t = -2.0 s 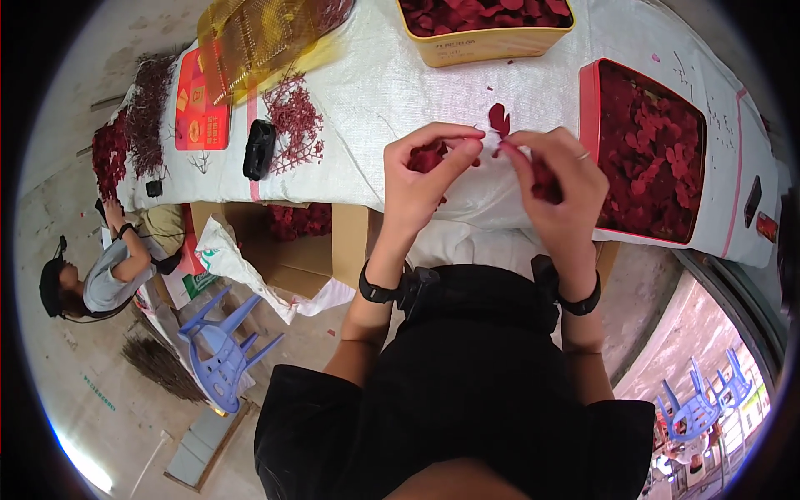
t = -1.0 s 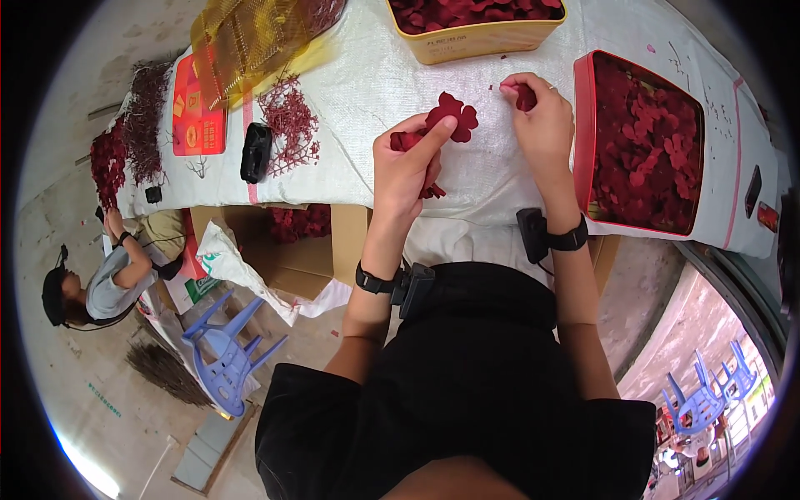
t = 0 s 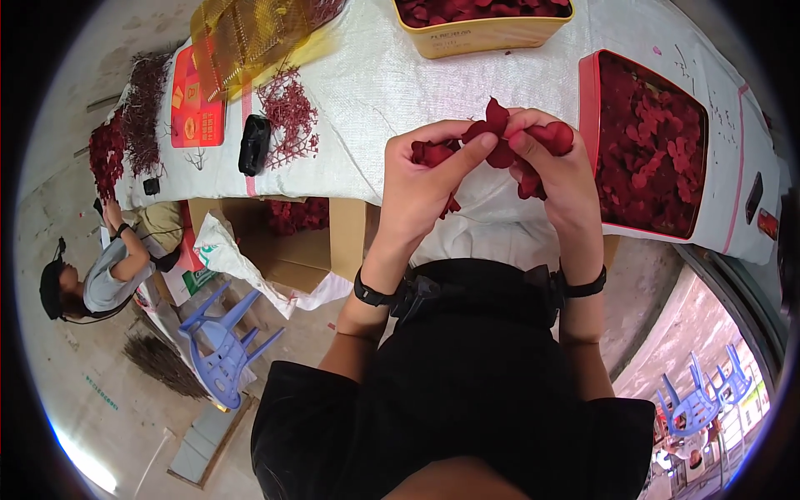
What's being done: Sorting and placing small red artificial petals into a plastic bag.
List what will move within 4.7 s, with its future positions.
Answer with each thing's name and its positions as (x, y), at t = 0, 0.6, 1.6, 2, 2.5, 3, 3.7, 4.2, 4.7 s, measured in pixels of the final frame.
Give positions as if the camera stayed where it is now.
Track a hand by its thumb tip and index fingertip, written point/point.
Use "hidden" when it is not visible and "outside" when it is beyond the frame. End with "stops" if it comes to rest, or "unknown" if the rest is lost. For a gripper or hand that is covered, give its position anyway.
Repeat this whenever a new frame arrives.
bunch of red fabric petals: (434, 155) (433, 169) (476, 196) (461, 197) (469, 229) (450, 196) (441, 173) (412, 151) (388, 149)
bunch of red fabric petals: (545, 150) (547, 157) (578, 166) (597, 236) (607, 259) (590, 206) (565, 208) (559, 130) (530, 56)
left hand: (487, 143)/(486, 133) (487, 158)/(487, 139) (508, 164)/(523, 145) (508, 184)/(531, 169) (516, 212)/(553, 212) (448, 120)/(505, 136) (412, 111)/(466, 129) (471, 138)/(470, 132) (439, 118)/(436, 111)
right hand: (505, 134)/(504, 136) (510, 136)/(514, 116) (536, 145)/(568, 116) (559, 183)/(608, 214) (561, 229)/(613, 267) (535, 174)/(557, 153) (496, 187)/(504, 164) (513, 121)/(518, 102) (511, 49)/(522, 48)

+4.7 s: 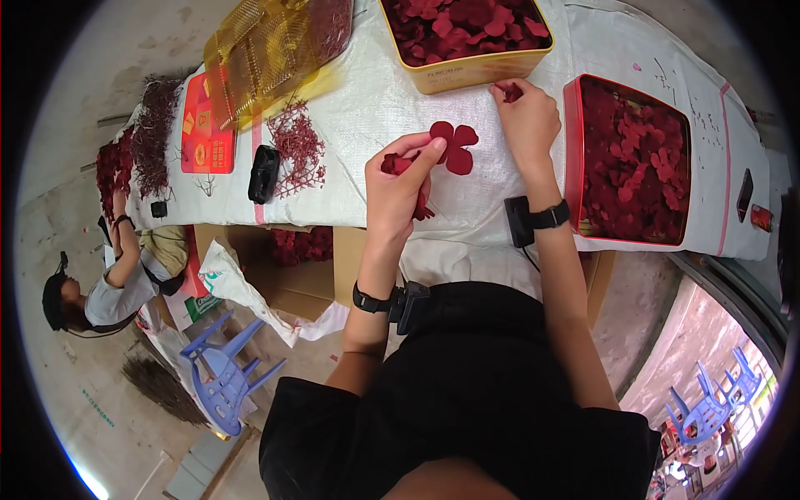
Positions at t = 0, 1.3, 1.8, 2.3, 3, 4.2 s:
bunch of red fabric petals: (402, 169) (452, 185) (505, 176) (561, 185) (509, 178) (457, 183)
bunch of red fabric petals: (512, 92) (555, 193) (590, 170) (609, 159) (619, 170) (522, 236)
left hand: (441, 145)/(438, 140) (503, 173)/(504, 159) (540, 162)/(541, 148) (579, 159)/(581, 149) (510, 137)/(527, 144) (445, 138)/(454, 152)
right hand: (497, 87)/(506, 86) (520, 175)/(517, 165) (561, 170)/(554, 150) (603, 160)/(606, 149) (599, 154)/(603, 152) (500, 219)/(489, 208)

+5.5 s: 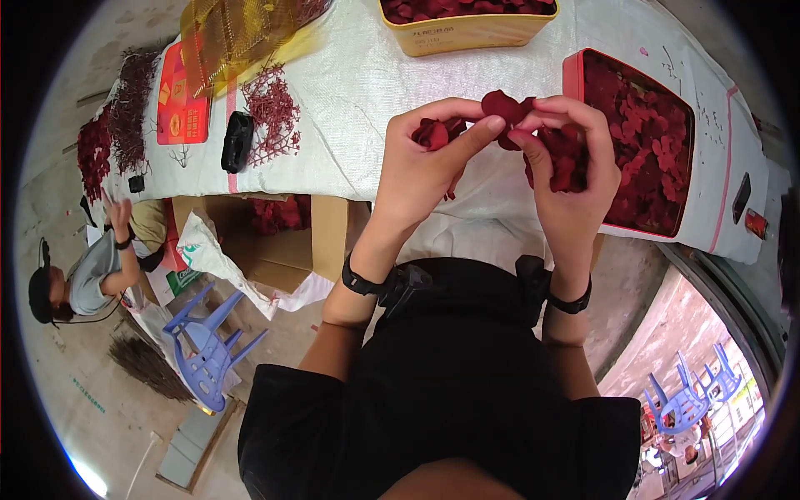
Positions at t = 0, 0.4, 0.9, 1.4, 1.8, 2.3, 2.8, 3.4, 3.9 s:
bunch of red fabric petals: (438, 134) (442, 141) (457, 138) (441, 133) (529, 109) (631, 163) (616, 178) (422, 147) hidden
bunch of red fabric petals: (561, 156) (555, 149) (585, 146) (613, 139) (677, 159) (759, 194) hidden hidden hidden
left hand: (497, 128)/(497, 121) (501, 133)/(500, 120) (527, 115)/(518, 101) (535, 107)/(529, 104) (602, 106)/(598, 119) (673, 154)/(668, 162) (651, 140)/(652, 156) (388, 26)/(438, 84) unknown
right hand: (527, 130)/(544, 99) (527, 128)/(531, 108) (557, 106)/(561, 109) (575, 95)/(591, 97) (667, 131)/(682, 120) (754, 178)/(759, 171) (733, 210)/(748, 181) (679, 199)/(703, 156) unknown

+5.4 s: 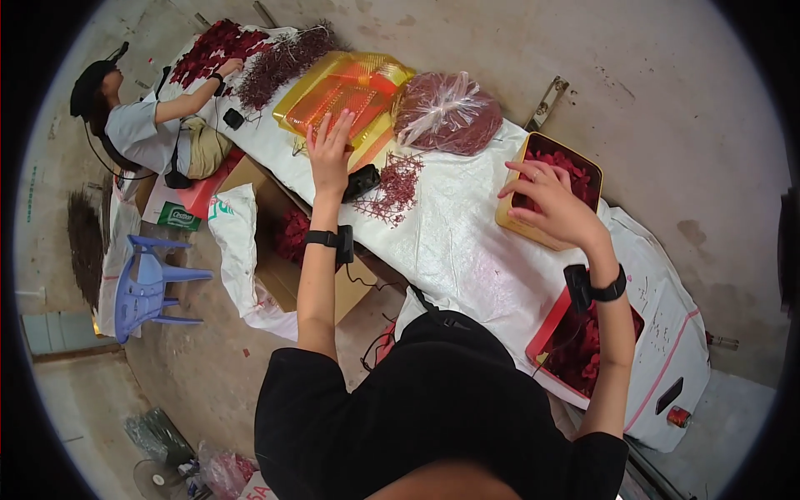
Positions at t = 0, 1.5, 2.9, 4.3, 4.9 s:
yellow transparent plastic tray: (340, 102) (326, 116) stops
clear plastic bag of small red pieces: (446, 114) (428, 97) (436, 94) (401, 118) (401, 135)
left hand: (347, 147)/(352, 111) (392, 78)/(390, 73) outside/(410, 9) (385, 97)/(387, 90) (380, 114)/(376, 98)
right hand: (515, 212)/(510, 195) (471, 94)/(465, 86) (505, 52)/(494, 55) (431, 145)/(426, 137) (426, 180)/(418, 176)

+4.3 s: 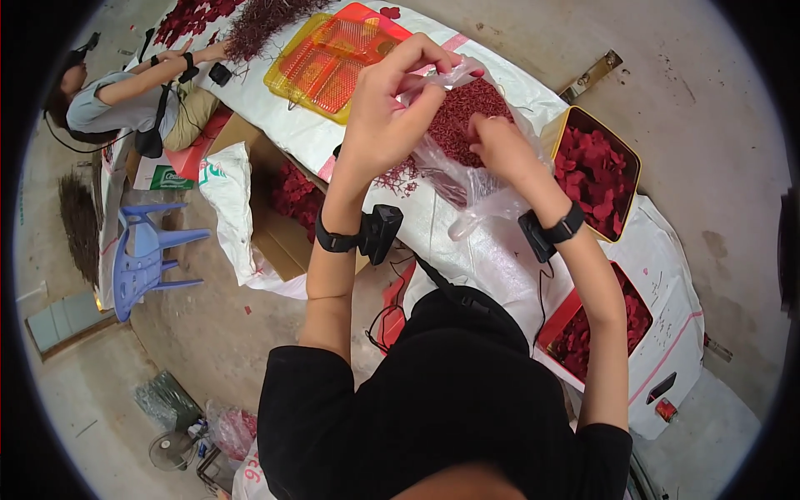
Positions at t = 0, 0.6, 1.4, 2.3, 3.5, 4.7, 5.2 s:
clear plastic bag of small red pieces: (465, 131) (452, 145) (453, 172) (451, 169) (539, 174) (575, 177) (545, 173)
left hand: (435, 85)/(441, 70) (419, 109)/(413, 80) (458, 209)/(464, 194) (384, 197)/(368, 186) (526, 178)/(537, 173) (516, 100)/(527, 97) (518, 129)/(520, 129)
right hand: (483, 143)/(477, 130) (479, 212)/(468, 204) (516, 146)/(510, 132) (502, 200)/(494, 174) (560, 273)/(569, 259) (589, 227)/(585, 214) (573, 235)/(567, 224)

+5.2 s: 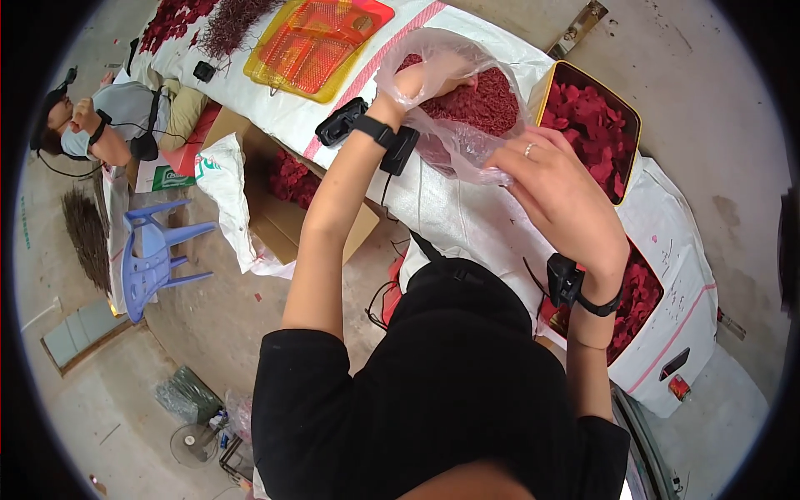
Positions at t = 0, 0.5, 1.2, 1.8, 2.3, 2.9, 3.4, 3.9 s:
clear plastic bag of small red pieces: (462, 106) (448, 91) (477, 71) (489, 83) (419, 103) (368, 98) (409, 72) (430, 67)
left hand: (469, 77)/(473, 77) (432, 59)/(433, 59) (454, 64)/(459, 58) (467, 65)/(465, 57) (352, 129)/(351, 121) (336, 131)/(330, 123) (405, 79)/(406, 68) (443, 98)/(443, 83)
right hand: (515, 181)/(502, 167) (506, 171)/(487, 156) (520, 150)/(504, 137) (538, 173)/(519, 157) (505, 193)/(478, 177) (445, 176)/(414, 157) (458, 163)/(434, 147) (471, 160)/(443, 143)

